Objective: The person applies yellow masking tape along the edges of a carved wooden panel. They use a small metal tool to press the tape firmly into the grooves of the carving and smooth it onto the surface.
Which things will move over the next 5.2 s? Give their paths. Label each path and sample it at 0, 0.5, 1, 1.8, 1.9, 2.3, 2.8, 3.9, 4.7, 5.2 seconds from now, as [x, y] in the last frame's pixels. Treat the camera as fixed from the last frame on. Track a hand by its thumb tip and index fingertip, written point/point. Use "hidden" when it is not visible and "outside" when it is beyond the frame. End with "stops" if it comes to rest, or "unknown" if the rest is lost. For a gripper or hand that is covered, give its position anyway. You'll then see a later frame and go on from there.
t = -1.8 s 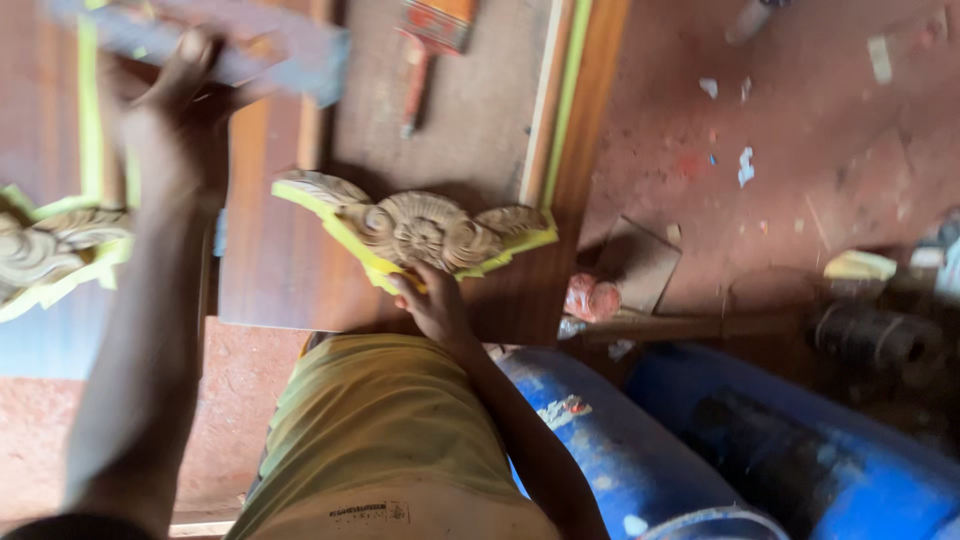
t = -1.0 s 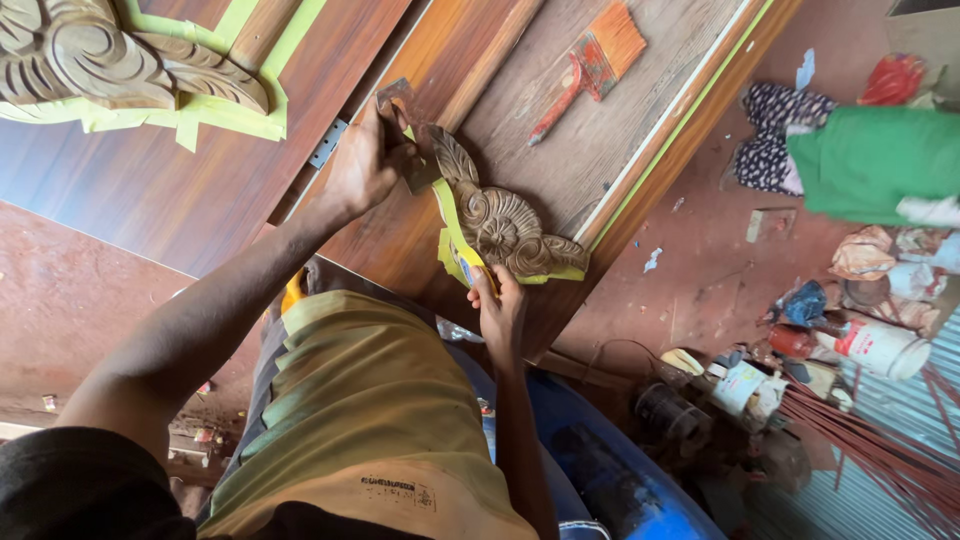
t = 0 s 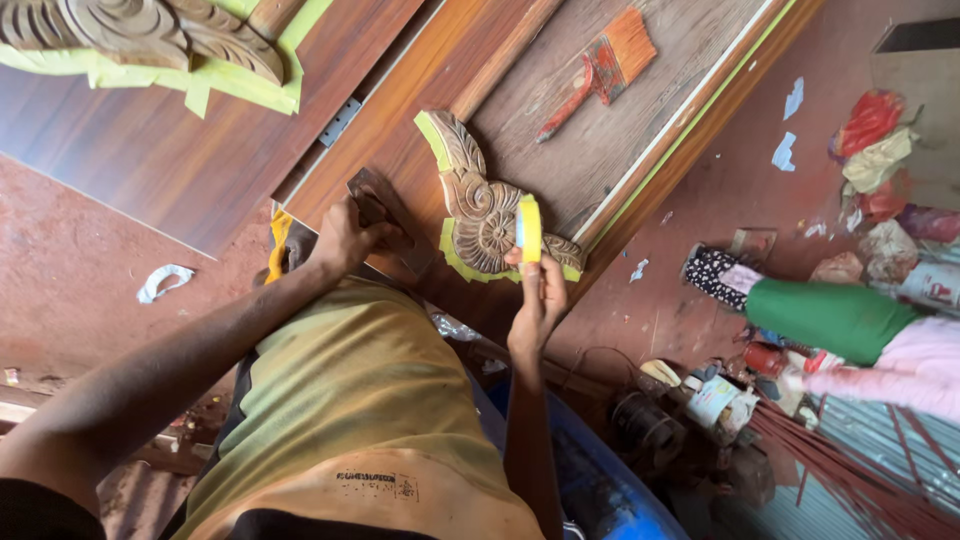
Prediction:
roll of yellow masking tape: [528, 229] [465, 289] [464, 304] [480, 291] [476, 286] [472, 285] [477, 284] [482, 286] [485, 285] [470, 292]
flat slotted metal scraper: [391, 220] [390, 222] [402, 242] stops
left hand: [387, 228]/[374, 215] [418, 227]/[427, 251] [438, 236]/[436, 236] [416, 194]/[424, 191] [424, 190]/[427, 184] [428, 187]/[429, 180] [430, 191]/[428, 188] [428, 186]/[421, 184] [420, 225]/[450, 202] [421, 219]/[453, 200]
right hand: [533, 265]/[524, 252] [479, 322]/[474, 306] [482, 338]/[478, 323] [483, 313]/[478, 304] [477, 309]/[472, 300] [468, 308]/[464, 297] [478, 303]/[473, 295] [483, 304]/[479, 297] [487, 301]/[483, 291] [474, 297]/[465, 293]

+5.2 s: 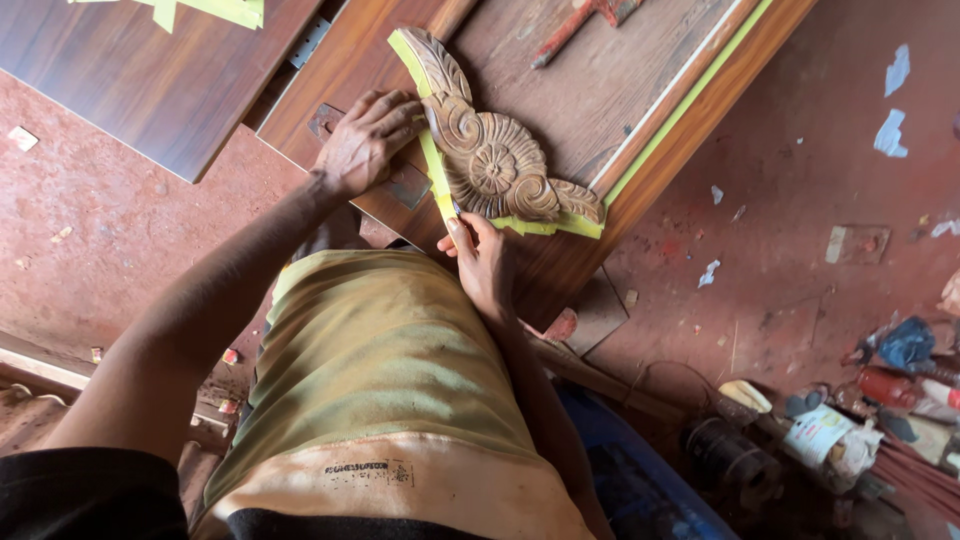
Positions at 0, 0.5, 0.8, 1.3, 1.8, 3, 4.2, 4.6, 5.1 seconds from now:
roll of yellow masking tape: [450, 218] [447, 218] [443, 220] [443, 221] [452, 228] [452, 223] [547, 179] [527, 189] [466, 221]
flat slotted metal scraper: [372, 159] [372, 159] [372, 159] [372, 159] [372, 159] [369, 176] [398, 121] [386, 207] [380, 203]
left hand: [399, 142]/[430, 117] [402, 176]/[430, 121] [399, 137]/[421, 112] [405, 159]/[436, 140] [397, 165]/[437, 145] [353, 146]/[360, 149] [395, 138]/[395, 92] [381, 236]/[407, 198] [429, 165]/[436, 164]
right hand: [453, 221]/[447, 221] [450, 223]/[445, 225] [445, 225]/[442, 228] [447, 227]/[441, 231] [453, 224]/[448, 225] [455, 229]/[450, 231] [585, 189]/[573, 177] [527, 225]/[521, 216] [482, 256]/[482, 242]

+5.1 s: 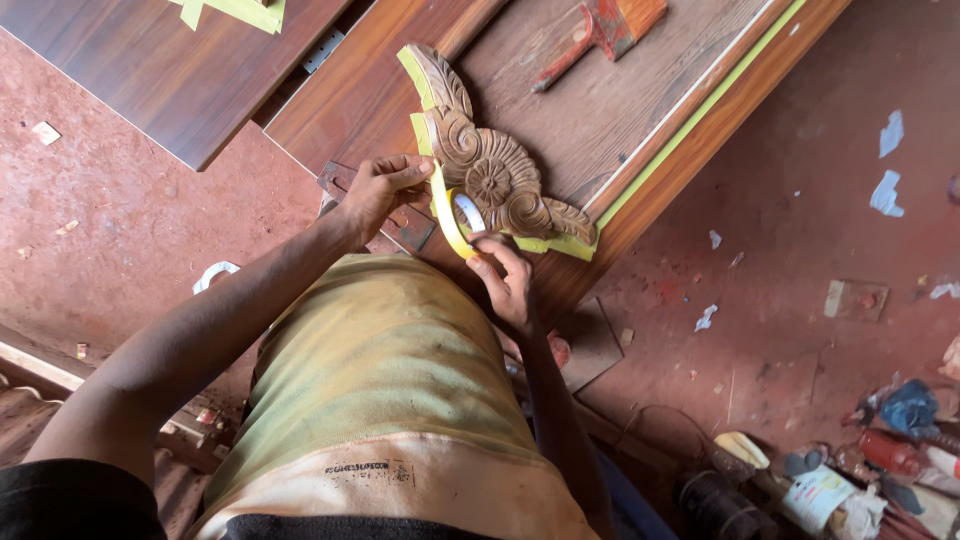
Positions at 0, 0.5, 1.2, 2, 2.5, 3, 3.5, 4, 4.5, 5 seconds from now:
roll of yellow masking tape: [459, 224] [473, 233] [475, 210] [468, 211] [469, 214] [465, 206] [463, 207] [459, 205] [573, 150] [549, 187]
flat slotted metal scraper: [377, 207] [377, 207] [377, 207] [377, 207] [377, 207] [378, 205] [361, 144] [396, 134] [391, 142] [430, 230]
left hand: [427, 167]/[435, 168] [429, 167]/[428, 163] [424, 161]/[422, 159] [411, 139]/[401, 144] [422, 161]/[412, 155] [362, 191]/[358, 201] [337, 133]/[343, 134] [387, 121]/[390, 127] [382, 132]/[385, 135] [418, 217]/[422, 216]
right hand: [472, 258]/[473, 245] [478, 245]/[476, 242] [469, 209]/[479, 208] [461, 216]/[471, 212] [461, 217]/[469, 213] [462, 211]/[467, 211] [458, 213]/[462, 217] [452, 211]/[458, 217] [623, 162]/[603, 150] [550, 219]/[544, 211]

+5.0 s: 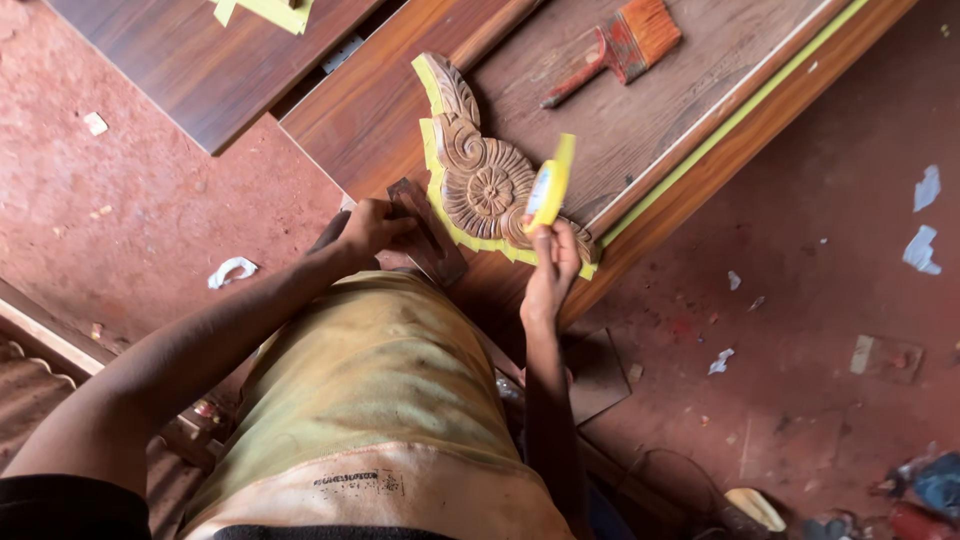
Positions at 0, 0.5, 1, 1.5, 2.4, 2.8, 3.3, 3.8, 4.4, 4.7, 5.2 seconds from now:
roll of yellow masking tape: [545, 197] [448, 214] [456, 208] [472, 204] [480, 200] [481, 203] [479, 207] [474, 202] stops
left hand: [417, 219]/[421, 218] [411, 135]/[426, 155] [378, 78]/[384, 75] [416, 75]/[405, 72] [421, 65]/[391, 70] [419, 81]/[400, 73] [434, 99]/[402, 55] [437, 106]/[402, 55] [438, 105]/[402, 53] [441, 109]/[403, 53] [423, 106]/[384, 59]
right hand: [543, 228]/[538, 220] [457, 252]/[454, 242] [460, 202]/[460, 209] [478, 196]/[476, 210] [486, 194]/[485, 210] [486, 198]/[484, 213] [481, 200]/[481, 216] [476, 193]/[475, 206] stops

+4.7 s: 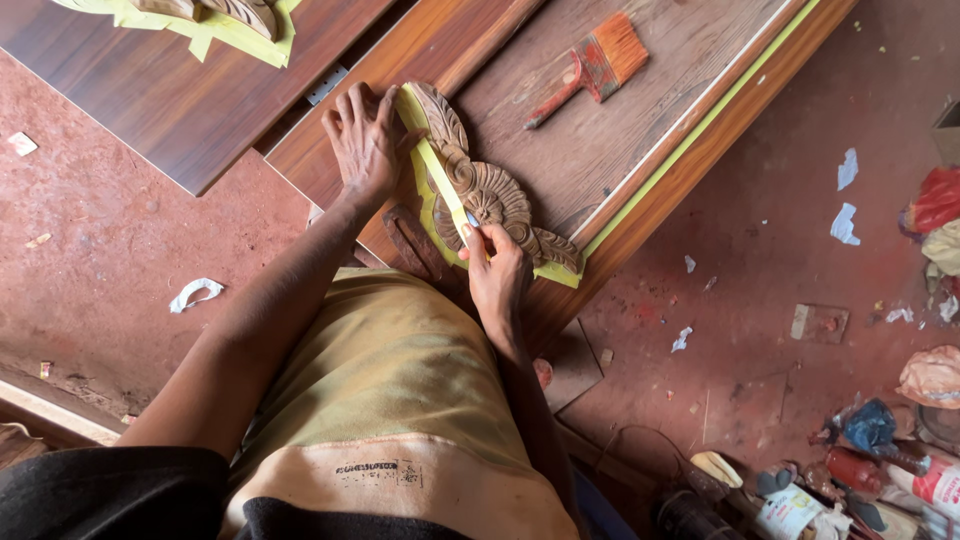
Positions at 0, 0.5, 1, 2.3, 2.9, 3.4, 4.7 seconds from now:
roll of yellow masking tape: [466, 228] [468, 232] [470, 231] [447, 228] [428, 198] [510, 242] [604, 419]
flat slotted metal scraper: [418, 249] [418, 249] [428, 272] [395, 105] [394, 105] [400, 238] [397, 242]
left hand: [430, 137]/[390, 84] [412, 135]/[372, 91] [422, 280]/[441, 239] [364, 114]/[406, 97] [377, 125]/[377, 92] [394, 232]/[422, 224] [574, 315]/[577, 274]
right hand: [467, 227]/[471, 238] [471, 225]/[470, 237] [477, 225]/[474, 233] [456, 224]/[453, 241] [433, 216]/[434, 216] [526, 263]/[520, 258] [602, 419]/[597, 421]

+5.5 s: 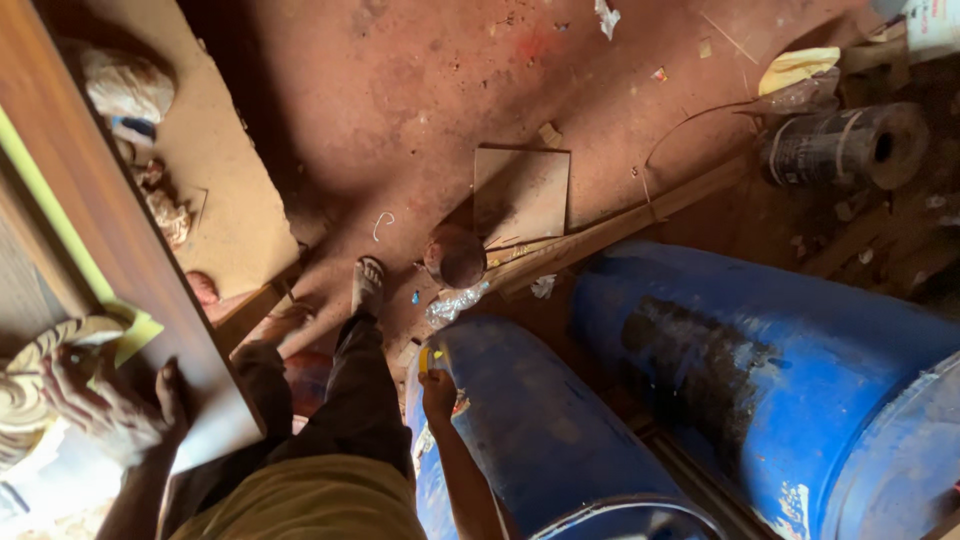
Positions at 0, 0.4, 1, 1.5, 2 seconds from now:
roll of yellow masking tape: [430, 361] [422, 346] [341, 161] [25, 120] outside
left hand: [165, 366]/[99, 346] [155, 364]/[91, 343] [134, 366]/[95, 363] [32, 107]/[62, 102] outside
right hand: [417, 364]/[424, 365] [416, 349]/[424, 350] [349, 173]/[352, 168] [110, 115]/[82, 118] outside

